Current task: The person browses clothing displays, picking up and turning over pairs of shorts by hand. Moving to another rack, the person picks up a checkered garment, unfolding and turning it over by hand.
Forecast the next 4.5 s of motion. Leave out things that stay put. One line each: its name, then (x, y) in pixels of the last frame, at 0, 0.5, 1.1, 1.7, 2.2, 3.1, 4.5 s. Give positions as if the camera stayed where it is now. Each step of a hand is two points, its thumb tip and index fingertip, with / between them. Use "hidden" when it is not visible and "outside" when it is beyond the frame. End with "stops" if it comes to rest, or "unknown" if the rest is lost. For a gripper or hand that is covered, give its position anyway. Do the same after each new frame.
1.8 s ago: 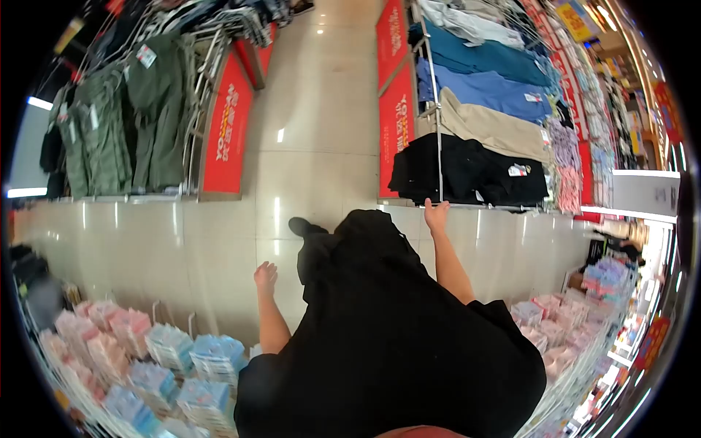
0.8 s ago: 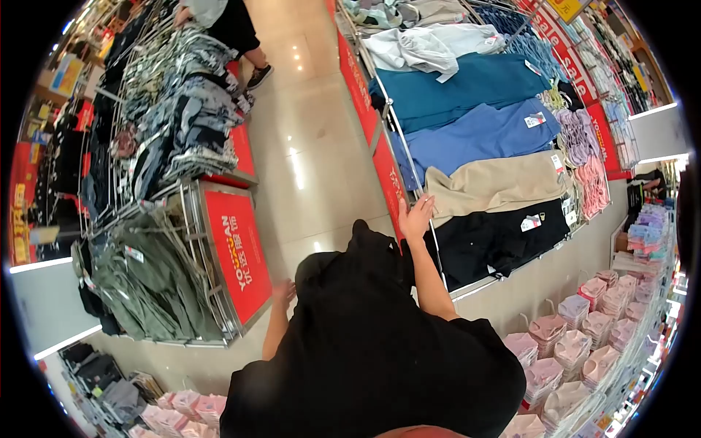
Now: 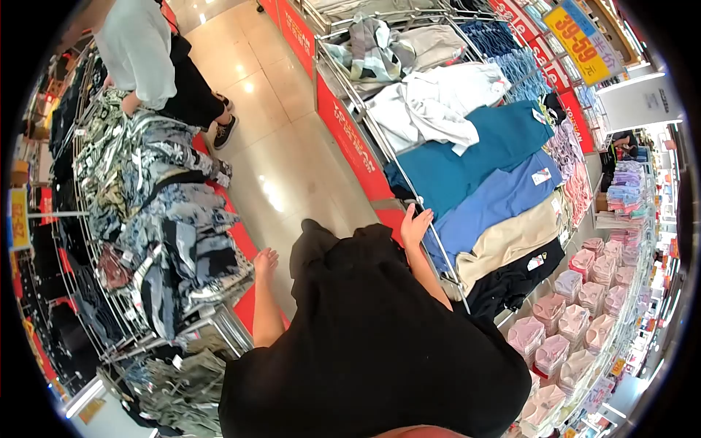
left hand: (268, 248)/(270, 247) (252, 197)/(256, 197) (256, 69)/(257, 73) (241, 24)/(243, 27) (224, 17)/(226, 21) outside outside
right hand: (410, 206)/(430, 210) (393, 151)/(411, 169) (359, 77)/(376, 91) (319, 29)/(332, 45) outside outside outside

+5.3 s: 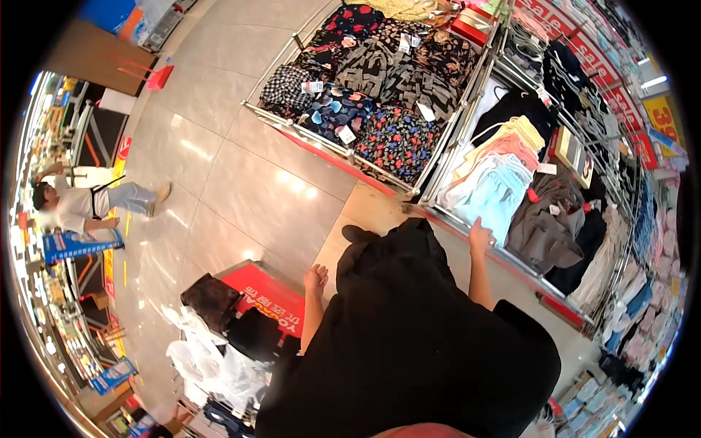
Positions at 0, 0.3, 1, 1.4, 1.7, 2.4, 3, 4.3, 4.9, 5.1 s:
black and white checkered pants: (285, 88) (285, 88) (285, 88) (285, 88) (285, 88) (288, 82) (287, 75) (266, 41) (265, 37) (258, 38)
left hand: (317, 264)/(320, 264) (287, 246)/(292, 246) (243, 187)/(247, 190) (241, 133)/(245, 136) (239, 109)/(242, 113) (215, 95)/(217, 99) (270, 82)/(282, 65) (257, 41)/(271, 35) (251, 40)/(267, 32) (248, 50)/(267, 41)
right hand: (474, 215)/(490, 231) (430, 195)/(449, 202) (397, 148)/(420, 156) (361, 129)/(380, 132) (340, 107)/(355, 106) (285, 91)/(298, 81) (286, 75)/(289, 75) (267, 40)/(265, 46) (267, 21)/(264, 25) (266, 16)/(260, 26)

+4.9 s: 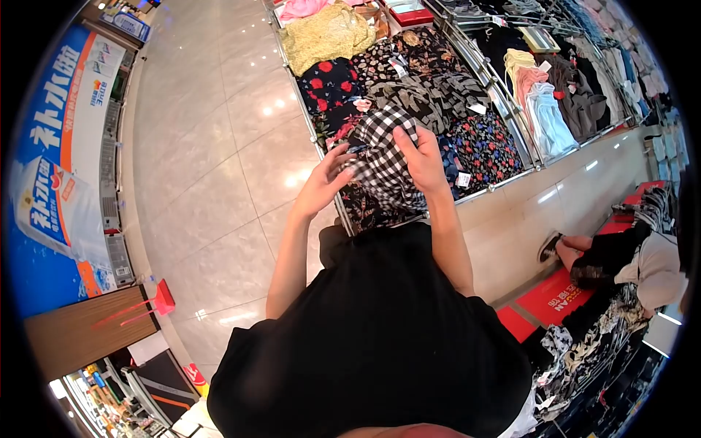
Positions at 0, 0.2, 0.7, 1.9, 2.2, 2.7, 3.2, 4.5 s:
black and white checkered pants: (386, 153) (388, 159) (425, 145) (359, 159) (356, 157) (322, 144) (334, 154) (338, 147)
left hand: (352, 171)/(349, 149) (373, 185)/(372, 158) (404, 194)/(406, 175) (318, 140)/(320, 129) (303, 137)/(308, 121) (299, 127)/(293, 102) (345, 138)/(335, 135) (252, 126)/(264, 119)
right hand: (394, 130)/(387, 138) (406, 122)/(400, 141) (464, 113)/(445, 123) (562, 428)/(571, 404) outside/(569, 419) outside (354, 151)/(364, 117) (574, 105)/(539, 50)

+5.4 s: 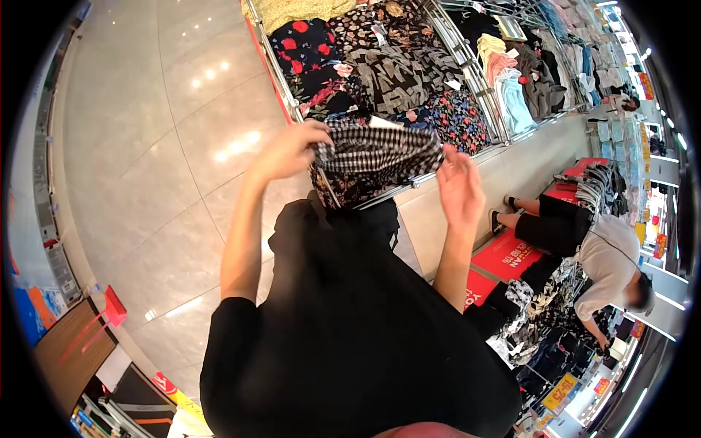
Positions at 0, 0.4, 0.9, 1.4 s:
black and white checkered pants: (378, 153) (377, 171) (362, 167) (358, 173)
left hand: (312, 152)/(329, 146) (368, 199)/(374, 195) (350, 174)/(344, 156) (365, 167)/(370, 151)
right hand: (476, 170)/(463, 153) (477, 179)/(462, 165) (422, 182)/(424, 170) (366, 194)/(373, 168)

